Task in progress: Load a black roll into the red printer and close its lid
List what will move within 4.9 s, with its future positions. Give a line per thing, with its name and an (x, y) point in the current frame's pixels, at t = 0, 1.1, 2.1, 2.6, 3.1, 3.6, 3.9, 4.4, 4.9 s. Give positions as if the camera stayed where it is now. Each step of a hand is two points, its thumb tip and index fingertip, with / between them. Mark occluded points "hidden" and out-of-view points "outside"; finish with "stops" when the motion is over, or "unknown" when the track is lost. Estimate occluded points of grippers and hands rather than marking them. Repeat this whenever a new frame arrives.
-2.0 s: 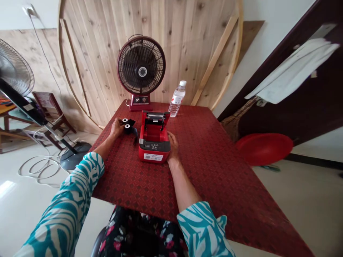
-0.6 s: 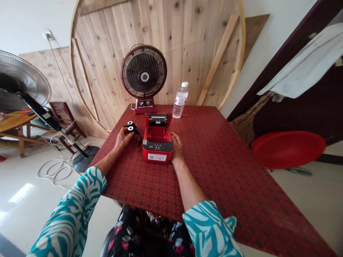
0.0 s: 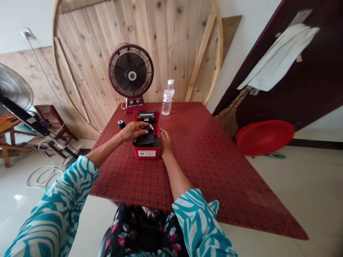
red printer's black-topped lid: (146, 117) (147, 117) (147, 127) (148, 128) stops
left hand: (147, 132)/(150, 129) (151, 137)/(138, 107) (146, 141)/(138, 121) (144, 141)/(139, 130) (130, 135)/(138, 137) (111, 130)/(111, 126) (121, 130)/(116, 123) (114, 128)/(113, 125) (132, 137)/(136, 135)
right hand: (160, 131)/(158, 129) (160, 131)/(158, 129) (162, 128)/(160, 126) (163, 126)/(155, 127) (166, 130)/(157, 129) (170, 132)/(162, 129) (165, 133)/(160, 132) (165, 133)/(160, 132) (163, 132)/(159, 130)

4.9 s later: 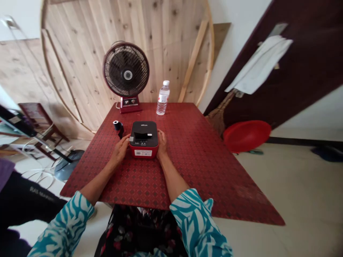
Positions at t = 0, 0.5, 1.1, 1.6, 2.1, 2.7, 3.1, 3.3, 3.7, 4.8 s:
black roll with white core: hidden hidden hidden hidden (142, 133) (142, 133) (142, 133) (144, 131) (145, 133) (116, 109)
left hand: (129, 138)/(133, 135) (129, 136)/(133, 133) (131, 136)/(133, 134) (133, 138)/(133, 133) (133, 139)/(132, 134) (133, 138)/(133, 133) (130, 129)/(129, 127) (137, 130)/(138, 129) (143, 137)/(149, 133) (119, 113)/(115, 108)

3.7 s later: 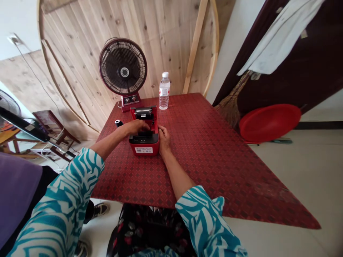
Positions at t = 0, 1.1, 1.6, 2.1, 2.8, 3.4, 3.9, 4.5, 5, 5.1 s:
black roll with white core: (144, 131) (112, 110) (129, 122) stops
black roll with white core: (118, 124) (118, 124) hidden hidden (118, 119) (142, 131) (143, 134) stops
red printer's black-topped lid: (144, 114) (144, 114) (144, 114) (144, 114) (144, 114) (144, 114) (144, 114) (142, 117) (143, 126) (143, 126)
left hand: (143, 135)/(149, 131) (118, 113)/(114, 108) (130, 126)/(129, 122) unknown
right hand: (160, 129)/(157, 127) (160, 130)/(158, 128) (160, 131)/(157, 128) (160, 131)/(158, 129) (159, 130)/(157, 128) (159, 130)/(156, 127) (159, 129)/(156, 128) (159, 106)/(154, 106) (162, 127)/(154, 129) (162, 128)/(154, 129)

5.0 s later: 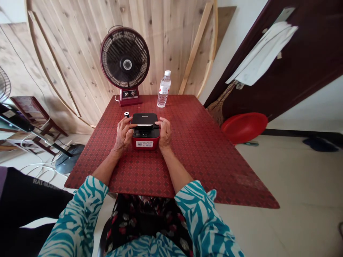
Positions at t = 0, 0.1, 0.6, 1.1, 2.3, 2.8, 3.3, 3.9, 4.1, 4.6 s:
black roll with white core: (145, 128) (145, 128) (145, 128) (145, 128) (145, 128) (145, 128) (145, 128) (142, 126) (142, 126) (140, 117)
red printer's black-topped lid: (145, 120) (145, 120) (145, 108) stops
left hand: (131, 130)/(137, 126) (130, 130)/(137, 127) (117, 125)/(121, 119) (120, 124)/(118, 121) (132, 130)/(133, 125) (132, 131)/(132, 125) (130, 123)/(130, 120) (142, 129)/(147, 128) (143, 129)/(147, 128) (137, 121)/(138, 115)

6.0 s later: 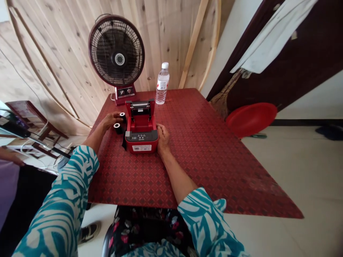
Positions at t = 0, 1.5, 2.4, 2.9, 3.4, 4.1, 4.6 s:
black roll with white core: (123, 117) (139, 126) hidden hidden hidden hidden hidden
red printer's black-topped lid: (140, 108) (140, 108) (140, 110) (140, 122) stops
left hand: (123, 121)/(123, 116) (141, 127)/(143, 126) (135, 134)/(136, 134) (128, 133)/(132, 130) (116, 129)/(122, 126) (126, 131)/(120, 132) (128, 132)/(120, 130)
right hand: (158, 127)/(154, 125) (157, 127)/(152, 125) (157, 100)/(150, 102) (162, 124)/(153, 124) (163, 125)/(156, 122) (161, 125)/(157, 123) (160, 125)/(156, 123)

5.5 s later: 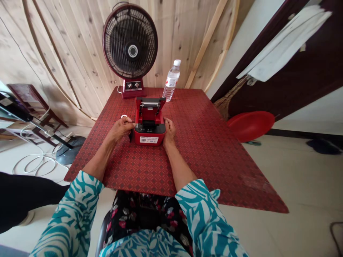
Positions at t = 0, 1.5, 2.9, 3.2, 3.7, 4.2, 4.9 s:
black roll with white core: (149, 125) (146, 119) hidden (128, 111) stops
black roll with white core: (124, 118) (124, 118) (124, 118) (124, 118) (126, 120) (120, 109) (148, 118)
left hand: (138, 125)/(130, 122) (145, 122)/(150, 124) unknown

